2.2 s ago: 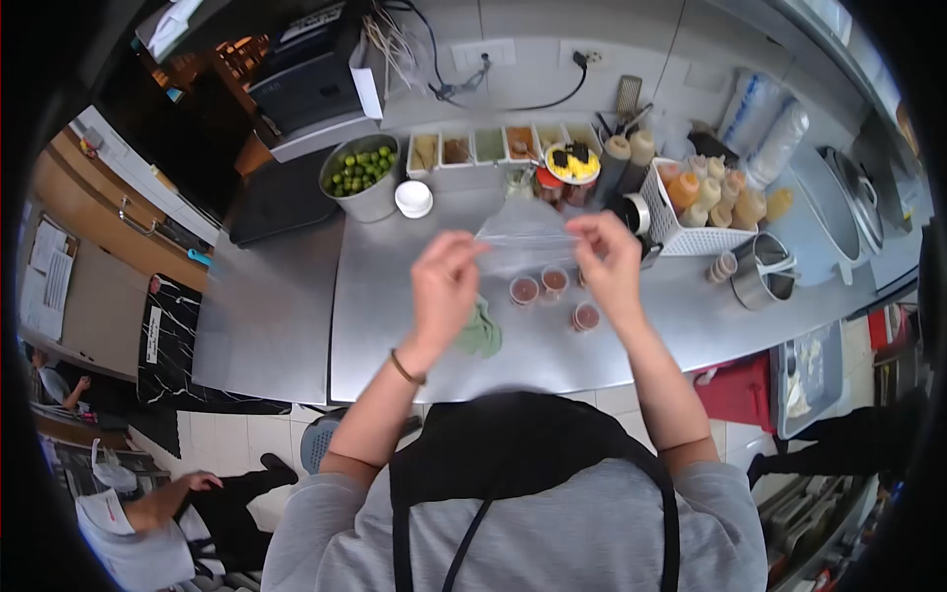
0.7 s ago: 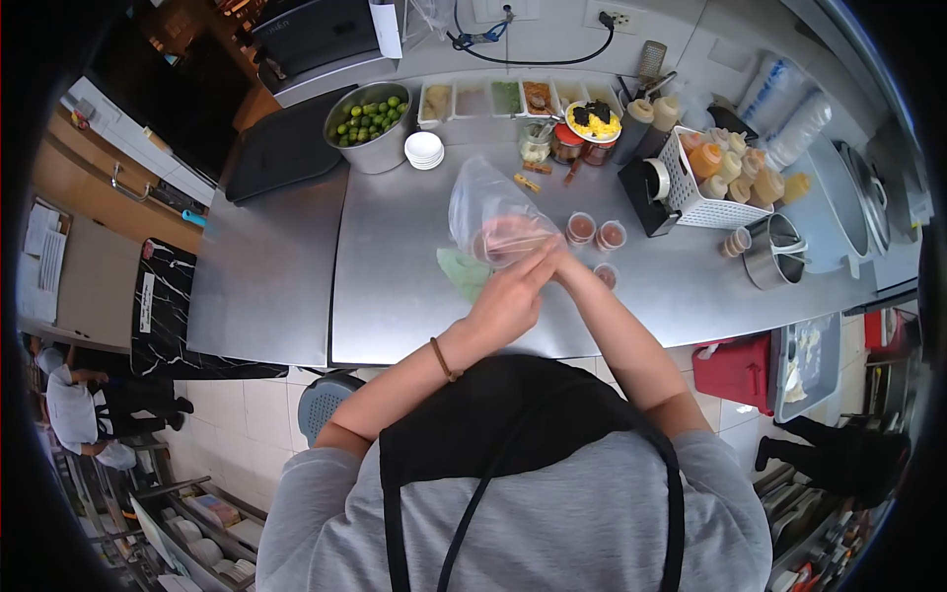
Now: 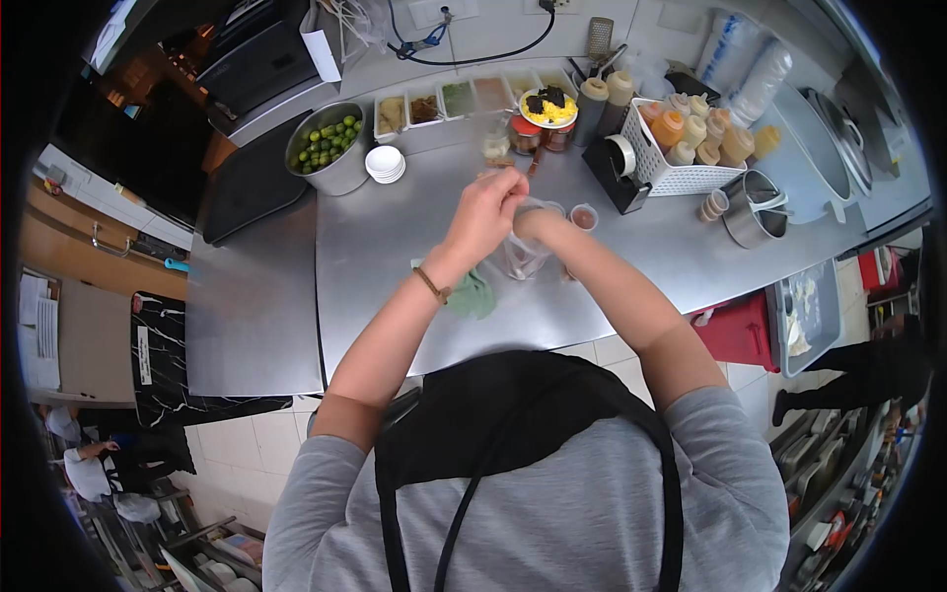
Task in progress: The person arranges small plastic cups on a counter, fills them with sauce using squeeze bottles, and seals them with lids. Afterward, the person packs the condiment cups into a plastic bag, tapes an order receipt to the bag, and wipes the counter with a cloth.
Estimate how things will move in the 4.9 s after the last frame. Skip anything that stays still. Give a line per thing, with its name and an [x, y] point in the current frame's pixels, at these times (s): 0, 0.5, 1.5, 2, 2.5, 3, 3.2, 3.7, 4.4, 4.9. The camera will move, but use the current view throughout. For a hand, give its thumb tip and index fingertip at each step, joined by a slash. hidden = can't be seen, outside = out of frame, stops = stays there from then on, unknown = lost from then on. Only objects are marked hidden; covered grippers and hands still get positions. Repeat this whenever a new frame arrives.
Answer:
clear plastic bag: [524, 244] [526, 262] [517, 251] [514, 259] [509, 258] [512, 255] [509, 252] [510, 248] [511, 260] [529, 255]
small lidded sauce cup: [546, 220] [546, 220] [546, 220] [547, 220] [522, 243] [494, 261] [494, 256] hidden hidden hidden
small lidded sauce cup: [583, 218] [583, 218] [583, 218] [583, 218] [583, 218] [583, 218] [583, 218] [579, 216] [528, 257] hidden
left hand: [514, 200]/[521, 187] [486, 248]/[499, 238] [486, 253]/[502, 226] [479, 279]/[494, 252] [487, 273]/[490, 233] [488, 275]/[496, 231] [485, 275]/[489, 233] [518, 297]/[523, 267] [518, 288]/[519, 288] [531, 257]/[533, 255]
right hand: [497, 232]/[486, 220] [588, 243]/[592, 240] [483, 261]/[481, 257] [548, 223]/[541, 214] [523, 252]/[510, 237] [492, 268]/[493, 260] [494, 258]/[496, 250] [579, 207]/[575, 203] [538, 266]/[527, 253] [546, 240]/[554, 244]

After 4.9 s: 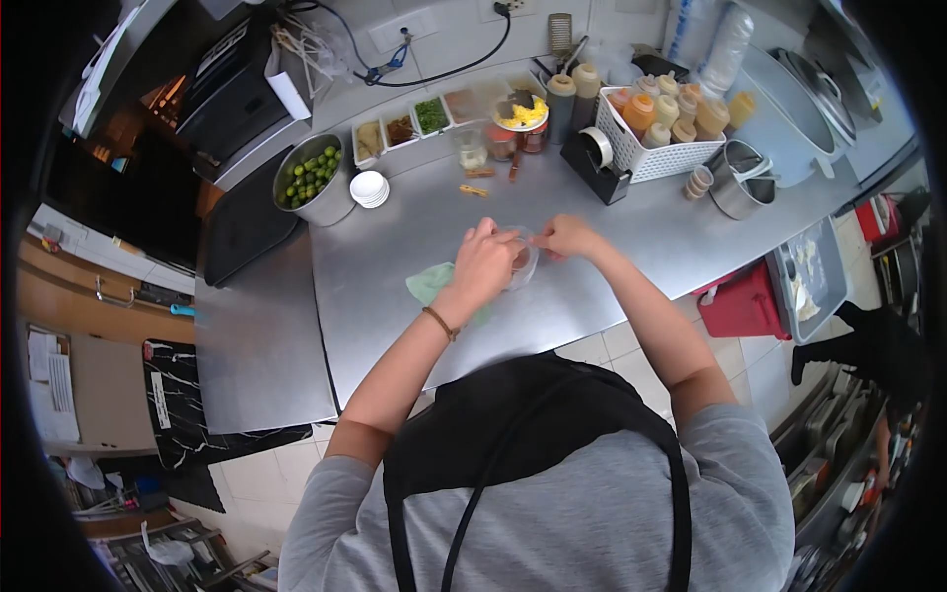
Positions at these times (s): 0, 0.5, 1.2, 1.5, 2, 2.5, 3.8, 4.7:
clear plastic bag: [516, 259] [519, 263] [500, 239] [494, 250] [496, 251] [508, 246] [504, 234] [498, 233]
left hand: [516, 261]/[518, 258] [511, 270]/[522, 260] [468, 250]/[456, 242] [461, 253]/[460, 239] [516, 250]/[502, 232] [508, 247]/[502, 225] [514, 245]/[505, 234] [534, 195]/[538, 179]
right hand: [532, 241]/[541, 245] [537, 239]/[538, 240] [544, 200]/[546, 198] [494, 249]/[489, 232] [485, 243]/[486, 231] [517, 207]/[537, 211] [492, 255]/[480, 243] [596, 189]/[597, 186]

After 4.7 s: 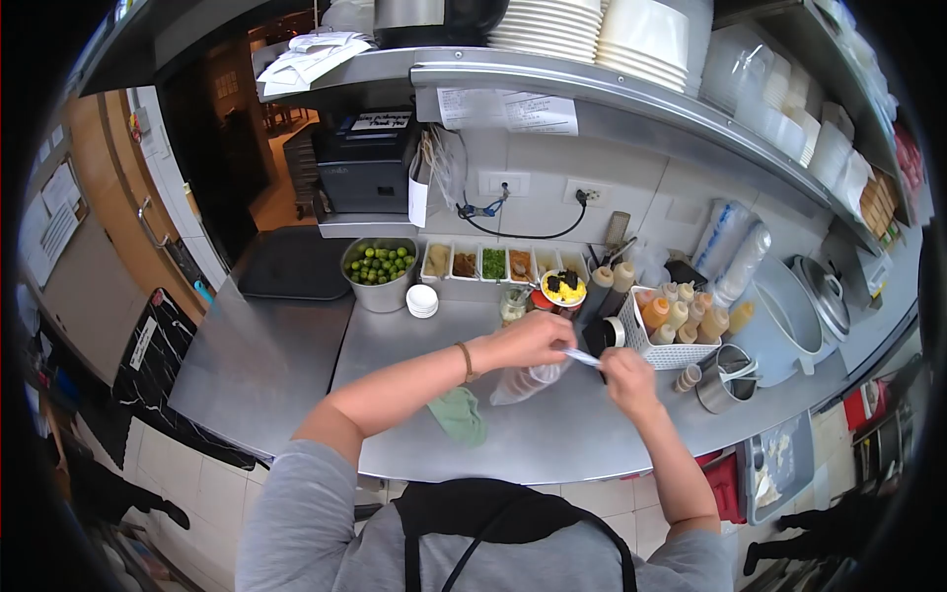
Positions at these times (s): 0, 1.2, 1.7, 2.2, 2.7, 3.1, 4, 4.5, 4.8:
clear plastic bag: [528, 377] [548, 322] [543, 340] [532, 368] [526, 379] [522, 402] [505, 408] [505, 403] [517, 396]
left hand: [563, 359]/[570, 349] [551, 290]/[549, 285] [550, 305]/[549, 293] [548, 334]/[544, 320] [521, 358]/[521, 349] [512, 364]/[512, 353] [517, 369]/[517, 363] [504, 379]/[501, 373] [519, 384]/[517, 381]
right hand: [607, 366]/[608, 364] [565, 296]/[565, 293] [561, 295]/[558, 300] [563, 338]/[569, 321] [525, 370]/[539, 362] [529, 370]/[529, 356] [535, 372]/[530, 353] [513, 355]/[514, 357] [484, 165]/[483, 149]

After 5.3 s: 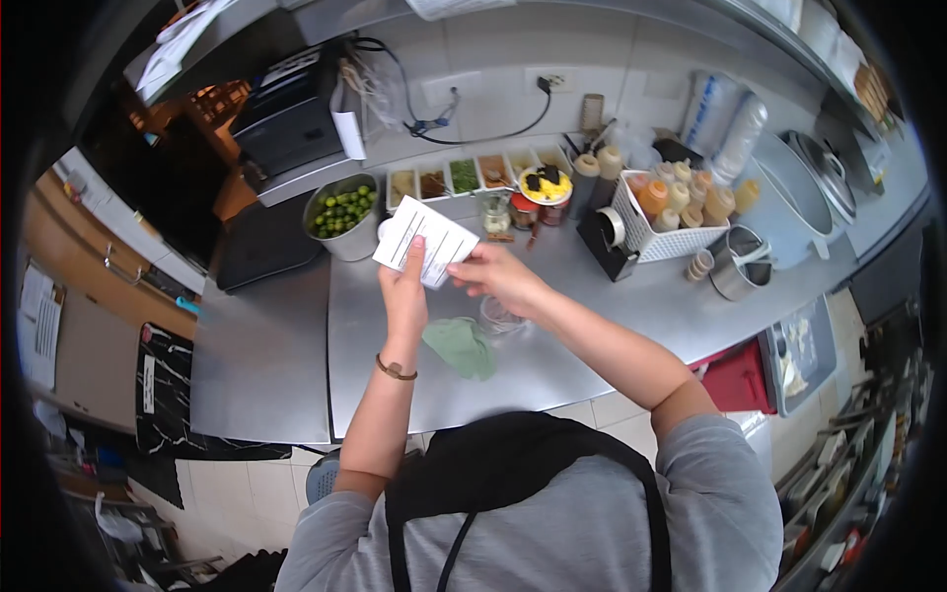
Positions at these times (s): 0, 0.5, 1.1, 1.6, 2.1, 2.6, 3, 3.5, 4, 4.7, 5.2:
clear plastic bag: [505, 312] [505, 312] [505, 312] [505, 312] [523, 300] [513, 307] [514, 303] [437, 275] [296, 384] [356, 337] [457, 282]
white order receipt: [425, 241] [471, 291] [472, 300] [527, 335] [537, 321] [530, 314] [528, 310] [456, 257] [294, 361] [363, 319] [489, 268]
green cloth: [460, 346] [460, 346] [460, 346] [460, 346] [460, 346] [460, 346] [460, 346] [570, 336] [489, 314] [428, 371] [728, 375]
piece of clear tape: hidden hidden [628, 280] [530, 309] [534, 301] [521, 296] hidden hidden hidden hidden hidden
left hand: [413, 243]/[416, 224] [453, 291]/[457, 284] [445, 293]/[449, 285] [502, 326]/[513, 324] [513, 304]/[518, 284] [499, 303]/[510, 284] [503, 321]/[506, 281] [436, 284]/[419, 253] [296, 394]/[280, 379] [358, 351]/[342, 327] [465, 284]/[447, 264]
right hand: [454, 262]/[451, 255] [629, 245]/[629, 245] [634, 274]/[632, 274] [536, 311]/[534, 301] [542, 304]/[557, 293] [529, 300]/[520, 287] [517, 359]/[519, 358] [582, 347]/[577, 324] [494, 327]/[493, 300] [438, 381]/[425, 362] [729, 362]/[735, 357]

